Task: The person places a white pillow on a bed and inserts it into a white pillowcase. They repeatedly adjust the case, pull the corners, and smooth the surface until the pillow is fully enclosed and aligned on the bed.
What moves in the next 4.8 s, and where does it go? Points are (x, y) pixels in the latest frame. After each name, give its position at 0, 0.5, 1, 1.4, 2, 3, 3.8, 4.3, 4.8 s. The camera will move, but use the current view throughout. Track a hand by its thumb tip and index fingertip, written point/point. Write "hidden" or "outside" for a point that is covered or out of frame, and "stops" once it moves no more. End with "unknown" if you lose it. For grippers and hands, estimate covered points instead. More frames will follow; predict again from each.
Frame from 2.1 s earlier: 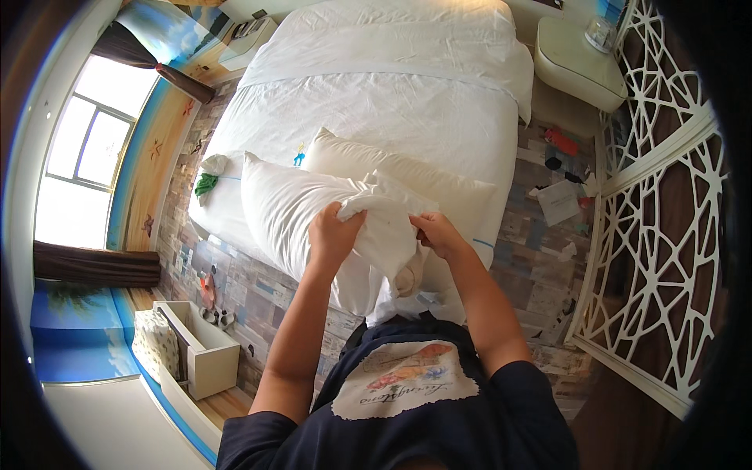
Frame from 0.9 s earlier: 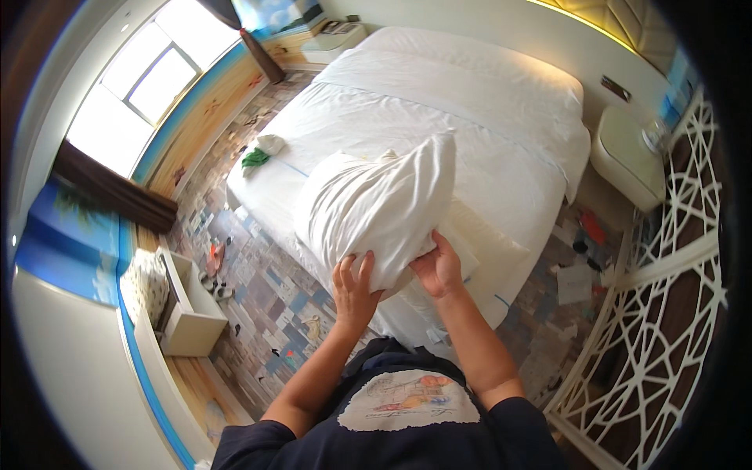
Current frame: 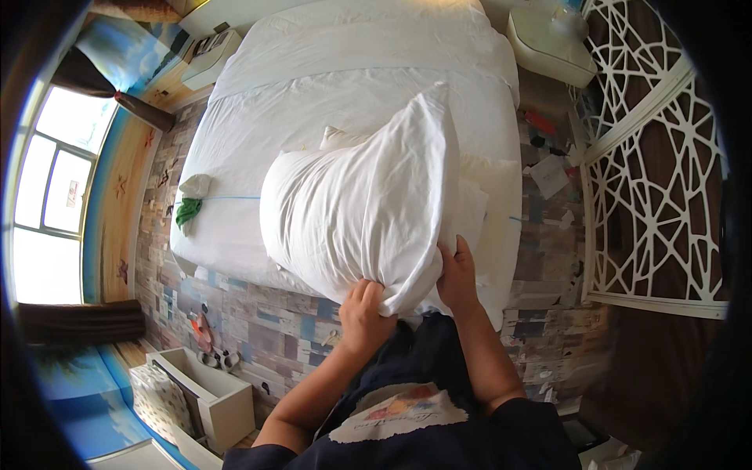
pillow in white pillowcase: (364, 214) (414, 189) (415, 191) (400, 210) (366, 177) (172, 182) (176, 196) (186, 206) (193, 203)
left hand: (392, 304)/(383, 293) (450, 263)/(452, 247) (437, 221)/(427, 223) (432, 230)/(420, 235) (402, 281)/(390, 233) (186, 245)/(171, 230) (167, 232)/(164, 227) (177, 219)/(179, 224) (185, 220)/(184, 216)
right hand: (444, 242)/(439, 235) (451, 233)/(444, 232) (444, 242)/(433, 244) (418, 300)/(403, 298) (380, 268)/(372, 266) (184, 228)/(191, 233) (166, 217)/(166, 217) (184, 226)/(182, 213) (193, 216)/(191, 205)

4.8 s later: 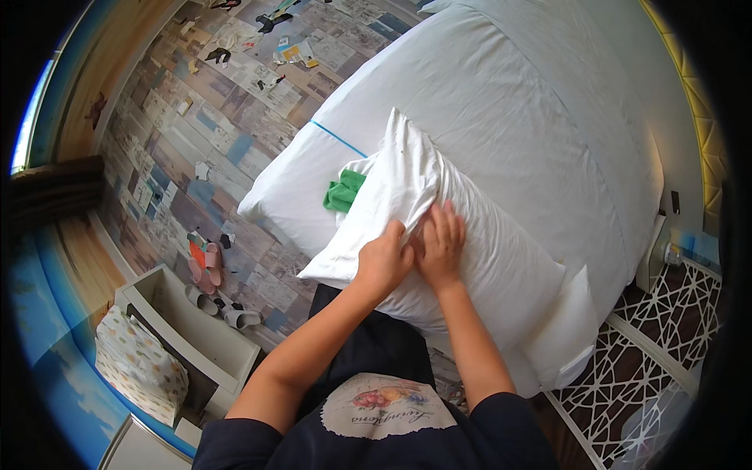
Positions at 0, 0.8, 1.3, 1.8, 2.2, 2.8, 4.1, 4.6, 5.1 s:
pillow in white pillowcase: (452, 241) (447, 239) (428, 241) (424, 238) (420, 239) (422, 244) (415, 237) (411, 239) (429, 239)
left hand: (405, 244)/(400, 228) (433, 247)/(426, 228) (390, 283)/(384, 277) (395, 285)/(382, 273) (409, 301)/(398, 280) (419, 271)/(416, 264) (377, 297)/(361, 308) (371, 288)/(364, 283) (417, 253)/(400, 223)
right hand: (414, 237)/(423, 216) (444, 191)/(445, 177) (455, 212)/(455, 195) (418, 280)/(413, 273) (418, 294)/(412, 279) (456, 225)/(437, 210) (422, 139)/(440, 155) (422, 148)/(429, 144) (479, 269)/(498, 246)

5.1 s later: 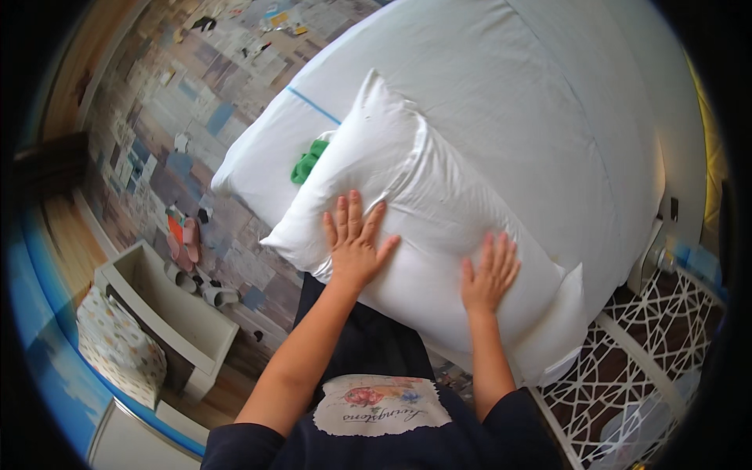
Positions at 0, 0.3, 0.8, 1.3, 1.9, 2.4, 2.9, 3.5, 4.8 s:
pillow in white pillowcase: (411, 223) (413, 228) (413, 231) (414, 209) (408, 208) (435, 212) (422, 307) (464, 205) (452, 215)
left hand: (397, 239)/(378, 203) (422, 247)/(428, 215) (441, 236)/(445, 197) (419, 290)/(443, 264) (337, 226)/(292, 185) (370, 213)/(350, 199) (380, 273)/(355, 230) (427, 244)/(446, 205) (418, 256)/(423, 214)
right hand: (467, 260)/(490, 236) (477, 257)/(501, 240) (508, 296)/(529, 294) (463, 308)/(485, 310) (451, 319)/(431, 299) (491, 311)/(481, 295) (514, 375)/(510, 371) (462, 262)/(490, 252) (446, 216)/(471, 195)

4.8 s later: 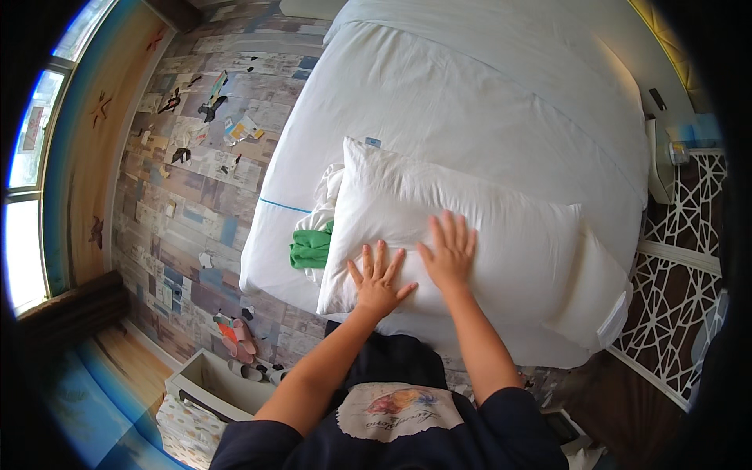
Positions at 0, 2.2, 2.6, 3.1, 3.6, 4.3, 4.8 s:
pillow in white pillowcase: (447, 235) (468, 275) stops
bare cream pillow: (593, 294) (587, 295) (590, 292) (575, 295) stops
white pillowcase: (613, 320) (614, 317) (614, 319) (599, 344) (570, 326) (603, 340) (612, 342)
left hand: (414, 287)/(401, 252) (570, 301)/(557, 291) (590, 311)/(586, 302) (542, 340)/(544, 324) (557, 319)/(552, 310) (592, 328)/(586, 322) (598, 315)/(589, 306)
right hand: (422, 245)/(436, 218) (588, 328)/(594, 323) (597, 332)/(597, 327) (568, 346)/(569, 344) (569, 318)/(577, 312) (601, 335)/(608, 331) (578, 353)/(587, 342)

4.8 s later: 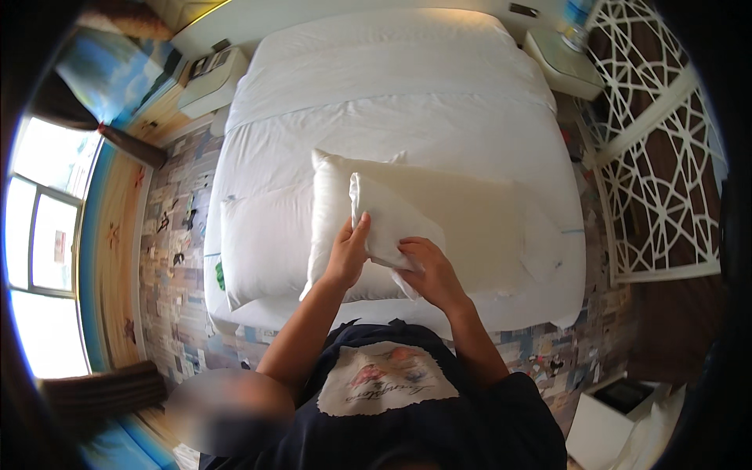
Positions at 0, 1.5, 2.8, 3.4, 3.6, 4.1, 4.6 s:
white pillowcase: (390, 226) (364, 230) (361, 238) (346, 250) (342, 238) (332, 255) (267, 270)
left hand: (362, 212)/(375, 215) (358, 275)/(356, 258) (320, 218)/(321, 211) (373, 257)/(373, 227) (345, 231)/(347, 228) (316, 252)/(320, 239) (215, 268)/(219, 257)
right hand: (399, 268)/(403, 251) (393, 274)/(396, 264) (421, 233)/(415, 222) (386, 204)/(388, 199) (381, 228)/(388, 212) (359, 260)/(375, 243) (336, 278)/(324, 254)

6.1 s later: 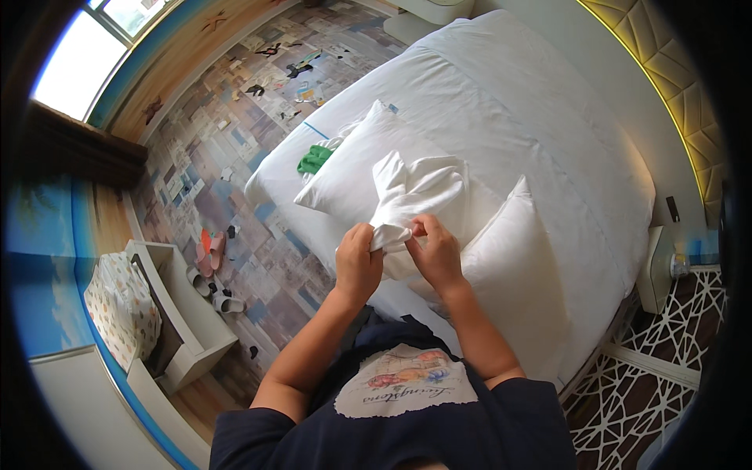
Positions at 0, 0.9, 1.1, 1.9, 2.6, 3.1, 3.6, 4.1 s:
white pillowcase: (414, 206) (401, 209) (396, 207) (389, 246) (395, 194) (405, 206) (401, 218) (357, 130)
left hand: (375, 243)/(369, 243) (368, 252)/(369, 250) (374, 257)/(363, 253) (335, 237)/(342, 224) (365, 261)/(366, 254) (376, 250)/(370, 245) (348, 245)/(340, 239) (269, 164)/(267, 152)
right hand: (409, 236)/(415, 221) (389, 246)/(395, 225) (383, 242)/(382, 227) (455, 206)/(460, 203) (483, 208)/(478, 201) (472, 229)/(476, 212) (472, 209)/(464, 191) (457, 86)/(445, 63)

